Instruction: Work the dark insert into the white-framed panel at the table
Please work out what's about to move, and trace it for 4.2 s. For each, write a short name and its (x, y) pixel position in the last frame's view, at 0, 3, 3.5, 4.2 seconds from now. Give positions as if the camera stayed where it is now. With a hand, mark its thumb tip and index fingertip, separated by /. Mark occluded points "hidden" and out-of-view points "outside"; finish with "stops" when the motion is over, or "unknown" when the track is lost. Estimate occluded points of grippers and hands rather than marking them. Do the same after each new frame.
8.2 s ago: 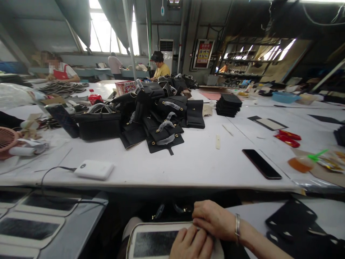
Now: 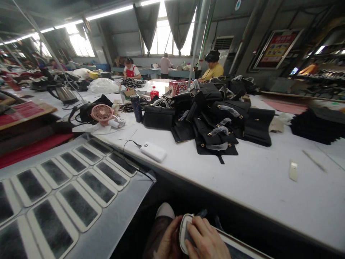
white-framed dark panel on black bag: (221, 248) (228, 255) (228, 249) (229, 255)
left hand: (182, 216)/(187, 221) (206, 229)/(207, 213) (245, 252)/(251, 256) outside/(257, 257)
right hand: (192, 239)/(186, 228) (254, 235)/(235, 243) unknown

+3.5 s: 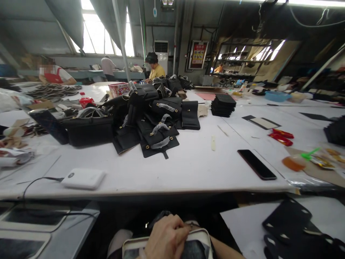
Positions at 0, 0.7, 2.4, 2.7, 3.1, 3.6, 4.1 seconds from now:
white-framed dark panel on black bag: (168, 249) (168, 257) (142, 258) outside (149, 255) (154, 257) outside
left hand: (181, 240)/(186, 240) (180, 250)/(190, 237) unknown

